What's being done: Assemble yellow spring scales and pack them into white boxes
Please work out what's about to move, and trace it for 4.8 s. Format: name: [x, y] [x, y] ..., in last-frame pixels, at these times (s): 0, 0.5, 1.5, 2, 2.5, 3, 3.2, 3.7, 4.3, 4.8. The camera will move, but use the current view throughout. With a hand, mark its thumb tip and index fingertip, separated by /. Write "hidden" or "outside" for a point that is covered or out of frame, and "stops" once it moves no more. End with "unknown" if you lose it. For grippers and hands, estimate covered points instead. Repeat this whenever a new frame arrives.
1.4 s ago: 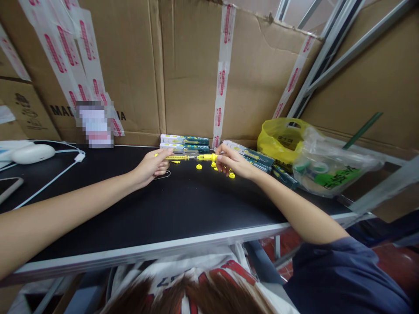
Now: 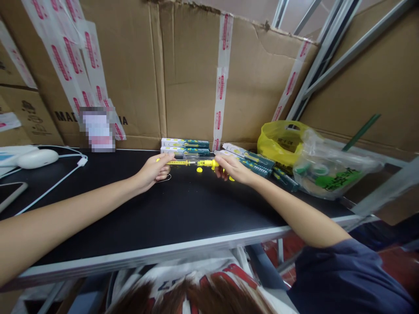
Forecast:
yellow spring scale with clear tube: [189, 163] [188, 162] [188, 161] [188, 161] [189, 159] [190, 155] stops
right hand: [215, 157]/[219, 170] [214, 157]/[218, 169] [214, 159]/[218, 165] [215, 157]/[218, 163] [211, 164]/[213, 158] stops

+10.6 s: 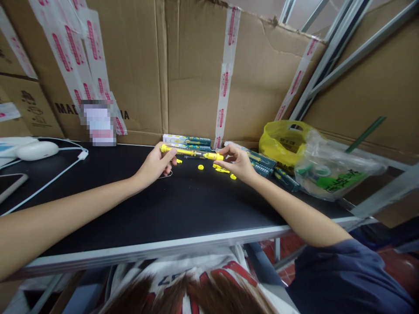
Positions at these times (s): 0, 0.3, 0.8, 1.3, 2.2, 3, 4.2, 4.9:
left hand: [177, 149]/[173, 151] [177, 152]/[173, 156] [177, 152]/[174, 156] [178, 152]/[173, 156] [180, 151]/[173, 155] [179, 149]/[173, 153] [179, 148]/[172, 154] [186, 161]/[182, 167]
right hand: [213, 163]/[219, 157] [215, 161]/[219, 155] [214, 160]/[219, 155] [214, 162]/[220, 156] [215, 161]/[220, 155] [215, 162]/[221, 154] [216, 161]/[220, 153] [219, 156]/[220, 148]

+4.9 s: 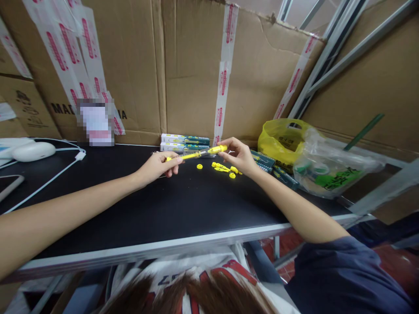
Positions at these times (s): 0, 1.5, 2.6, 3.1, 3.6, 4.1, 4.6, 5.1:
yellow spring scale with clear tube: [196, 154] [156, 160] [158, 159] [169, 184] [168, 186] [168, 190] [166, 193] [168, 189]
left hand: [185, 160]/[180, 166] [163, 140]/[166, 146] [164, 139]/[168, 145] [189, 163]/[184, 166] [190, 167]/[184, 169] [194, 173]/[185, 173] [196, 171]/[186, 173] [191, 164]/[184, 170]
right hand: [218, 155]/[219, 147] [166, 170]/[169, 172] [169, 165]/[169, 163] [197, 167]/[197, 169] [197, 163]/[197, 165] [195, 165]/[195, 166] [195, 172]/[191, 173] [194, 171]/[191, 162]

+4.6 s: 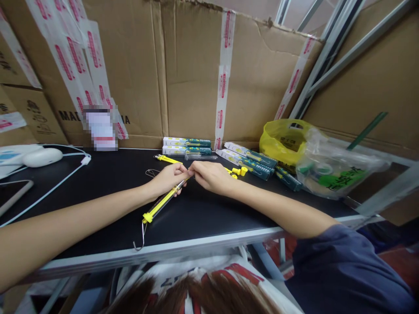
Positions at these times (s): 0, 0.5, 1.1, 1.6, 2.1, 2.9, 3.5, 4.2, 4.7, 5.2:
yellow spring scale with clear tube: [168, 195] [170, 191] [172, 192] [170, 191] [170, 190] [171, 191] [170, 190] [168, 189] [172, 185] [174, 181]
metal wire loop handle: [197, 168] [197, 164] [194, 161] [192, 159] [194, 157] [191, 158] [192, 155] [192, 157] [199, 160] [197, 166]
left hand: [197, 173]/[187, 176] [193, 167]/[185, 172] [191, 165]/[187, 174] [188, 164]/[189, 176] [188, 162]/[188, 176] [192, 165]/[190, 176] [189, 163]/[189, 174] [189, 162]/[188, 176] [188, 163]/[188, 169] [193, 170]/[188, 166]
right hand: [196, 174]/[192, 175] [195, 173]/[193, 164] [190, 168]/[190, 173] [188, 166]/[191, 176] [188, 167]/[194, 173] [188, 167]/[194, 174] [187, 167]/[195, 171] [190, 166]/[196, 171] [194, 166]/[198, 163] [198, 160]/[195, 162]

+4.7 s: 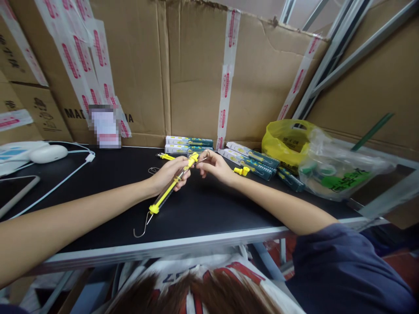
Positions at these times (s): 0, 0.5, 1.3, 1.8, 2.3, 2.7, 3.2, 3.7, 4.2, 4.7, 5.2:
yellow spring scale with clear tube: [174, 183] [177, 180] [179, 177] [195, 165] [202, 161] [207, 156] [209, 155] [215, 151] [211, 158] [209, 158] [206, 152]
metal wire loop handle: [202, 160] [200, 165] [196, 174] [200, 152] [204, 146] [209, 141] [211, 140] [218, 140] [212, 145] stops
left hand: [191, 162]/[190, 168] [196, 169]/[191, 165] [196, 171]/[190, 168] [196, 163]/[195, 164] [200, 173]/[200, 168] [201, 179]/[201, 172] [201, 186]/[198, 189] [200, 192]/[191, 200] [200, 197]/[190, 205] [199, 193]/[189, 202] [186, 175]/[179, 185]
right hand: [197, 164]/[201, 162] [201, 159]/[198, 161] [199, 165]/[194, 162] [206, 150]/[199, 148] [207, 147]/[198, 147] [210, 142]/[204, 144] [213, 139]/[208, 141] [221, 135]/[219, 139] [215, 141]/[213, 144] stops

